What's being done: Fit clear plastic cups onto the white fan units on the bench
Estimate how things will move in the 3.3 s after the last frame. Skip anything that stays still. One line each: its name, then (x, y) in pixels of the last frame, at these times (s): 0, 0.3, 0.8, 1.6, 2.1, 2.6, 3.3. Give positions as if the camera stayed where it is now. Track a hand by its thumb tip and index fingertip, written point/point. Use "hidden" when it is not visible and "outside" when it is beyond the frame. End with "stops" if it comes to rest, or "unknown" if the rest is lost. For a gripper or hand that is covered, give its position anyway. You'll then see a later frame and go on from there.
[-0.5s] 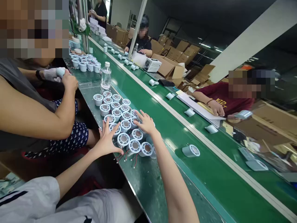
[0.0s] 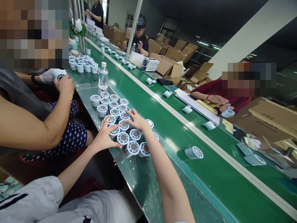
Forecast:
pale blue fan unit: (133, 148) (134, 153) (145, 176) (162, 210) outside outside outside
pale blue fan unit: (146, 149) (146, 149) (156, 168) (184, 207) outside outside outside
pale blue fan unit: hidden hidden (165, 161) (195, 196) (206, 204) (219, 213) (219, 213)
pale blue fan unit: (155, 136) (158, 138) (171, 145) (189, 154) (204, 167) (204, 167) (209, 167)
pale blue fan unit: (123, 139) (126, 140) (142, 156) (172, 184) (191, 198) stops
pale blue fan unit: (114, 130) (117, 132) (132, 146) (160, 172) (176, 182) stops
pale blue fan unit: (110, 120) (117, 122) (133, 134) (157, 155) (171, 163) (163, 166) (163, 166)
pale blue fan unit: (124, 125) (127, 128) (143, 141) (171, 166) (187, 176) stops
pale blue fan unit: (135, 134) (137, 136) (153, 152) (183, 177) (200, 187) (204, 192) (204, 192)
pale blue fan unit: (125, 116) (127, 119) (142, 130) (167, 150) (181, 158) (175, 158) (175, 158)
pale blue fan unit: (139, 118) (143, 122) (151, 128) (176, 147) (191, 155) (188, 158) (188, 158)
pale blue fan unit: (149, 124) (149, 124) (149, 124) (149, 124) (149, 124) (178, 140) (179, 141)
pale blue fan unit: (123, 108) (126, 111) (133, 112) stops
pale blue fan unit: (115, 113) (115, 113) (121, 118) stops
left hand: (122, 147)/(121, 126) (127, 150)/(126, 131) (139, 167)/(140, 145) (167, 190)/(168, 166) (178, 207)/(181, 183) (193, 139)/(193, 136) (185, 148)/(183, 143)
right hand: (124, 121)/(124, 111) (127, 123)/(128, 114) (142, 136)/(143, 126) (167, 157)/(166, 144) (196, 186)/(194, 168) outside/(166, 205) (197, 156)/(203, 157)

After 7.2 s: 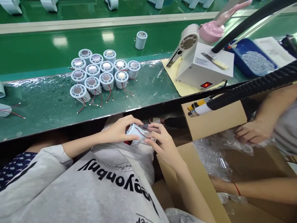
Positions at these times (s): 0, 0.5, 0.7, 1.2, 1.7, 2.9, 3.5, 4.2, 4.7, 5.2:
pale blue fan unit: (136, 133) (140, 134) (140, 137) (141, 141) (141, 143) (140, 147) (140, 145) (139, 148) (141, 143) (143, 143)
clear plastic cup: (145, 134) (147, 137) (146, 140) (148, 144) (148, 147) (147, 151) (145, 148) (143, 150) (146, 145) (148, 145)
left hand: (141, 139)/(144, 127) (139, 146)/(146, 127) (139, 149)/(148, 127) (137, 154)/(151, 132) (136, 156)/(150, 130) (133, 159)/(150, 137) (136, 156)/(148, 132) (131, 160)/(148, 133) (137, 158)/(149, 130) (139, 156)/(144, 133)
right hand: (145, 138)/(144, 141) (145, 143)/(145, 137) (144, 148)/(145, 135) (146, 152)/(149, 135) (144, 156)/(150, 140) (154, 139)/(146, 144) (143, 159)/(147, 139) (142, 156)/(140, 144) (146, 154)/(147, 134) (145, 155)/(152, 132)

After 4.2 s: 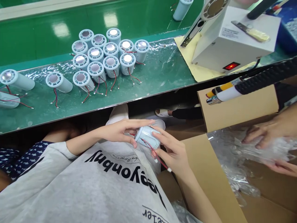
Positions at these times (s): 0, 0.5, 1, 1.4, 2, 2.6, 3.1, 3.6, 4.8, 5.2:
pale blue fan unit: (148, 138) (152, 132) (154, 133) (156, 136) (134, 61) outside stops
pale blue fan unit: (128, 63) (128, 63) (128, 63) (128, 63) (128, 63) (126, 67) (145, 110) (151, 124) (156, 134) (156, 136)
clear plastic cup: (154, 139) (158, 134) (161, 135) (162, 140) (137, 64) (117, 5) stops
clear plastic cup: hidden hidden hidden hidden hidden hidden (176, 134) (159, 128) (164, 135) (164, 139)
left hand: (139, 150)/(158, 122) (146, 149)/(159, 119) (148, 146)/(153, 123) (152, 149)/(159, 126) unknown
right hand: (151, 146)/(149, 134) (156, 145)/(156, 124) (155, 146)/(163, 122) (149, 149)/(160, 131) (211, 136)/(213, 137) unknown

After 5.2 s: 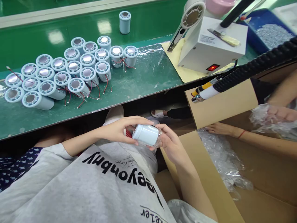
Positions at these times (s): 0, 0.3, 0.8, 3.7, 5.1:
pale blue fan unit: (146, 135) (147, 136) (147, 132) (145, 20) (145, 20)
pale blue fan unit: (116, 55) (116, 55) (116, 55) (103, 81) (144, 126)
clear plastic cup: (155, 138) (156, 139) (154, 134) (144, 25) (144, 25)
left hand: (140, 146)/(156, 125) (139, 148)/(156, 128) (143, 144)/(154, 120) (103, 61)/(114, 75) (144, 136)/(150, 118)
right hand: (158, 132)/(153, 130) (163, 127)/(150, 133) (155, 137)/(159, 126) unknown

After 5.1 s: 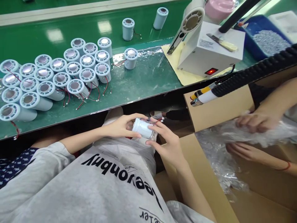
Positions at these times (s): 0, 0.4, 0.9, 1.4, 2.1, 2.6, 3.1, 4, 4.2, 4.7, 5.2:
pale blue fan unit: (143, 129) (143, 132) (143, 135) (143, 135) (145, 127) (142, 129) (139, 127) (146, 132) (145, 132) (146, 137) (147, 140)
clear plastic cup: (151, 132) (151, 135) (151, 136) (152, 138) outside hidden hidden hidden hidden hidden hidden
clear plastic cup: hidden hidden hidden hidden hidden hidden hidden (152, 135) (152, 135) (154, 139) (155, 142)
left hand: (143, 139)/(150, 120) (140, 147)/(154, 124) (138, 148)/(153, 126) (137, 148)/(154, 126) (150, 118)/(147, 126) (147, 119)/(147, 126) (144, 117)/(141, 123) (144, 143)/(153, 125) (144, 140)/(152, 122) (141, 150)/(158, 130) (140, 151)/(157, 131)
right hand: (146, 139)/(147, 130) (145, 145)/(151, 129) (151, 142)/(151, 128) (153, 135)/(151, 132) outside (217, 145)/(217, 145) unknown

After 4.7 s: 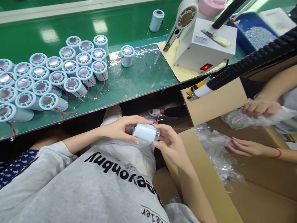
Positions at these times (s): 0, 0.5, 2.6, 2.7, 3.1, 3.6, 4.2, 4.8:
pale blue fan unit: (145, 133) (146, 135) hidden (95, 5) (89, 16) (96, 23) stops
pale blue fan unit: (127, 56) (127, 56) (127, 56) (127, 56) (127, 56) (131, 58) (139, 127) (142, 131)
clear plastic cup: (153, 134) (154, 138) hidden (99, 11) (98, 19) (97, 29) stops
clear plastic cup: hidden hidden hidden hidden (220, 135) (182, 133) (148, 131) (149, 133)
right hand: (151, 141)/(152, 128) (157, 133)/(153, 131) (199, 125)/(199, 127) (193, 122)/(194, 125) (218, 135)/(220, 141) (181, 138)/(178, 122) (147, 132)/(147, 138) (152, 129)/(152, 136)

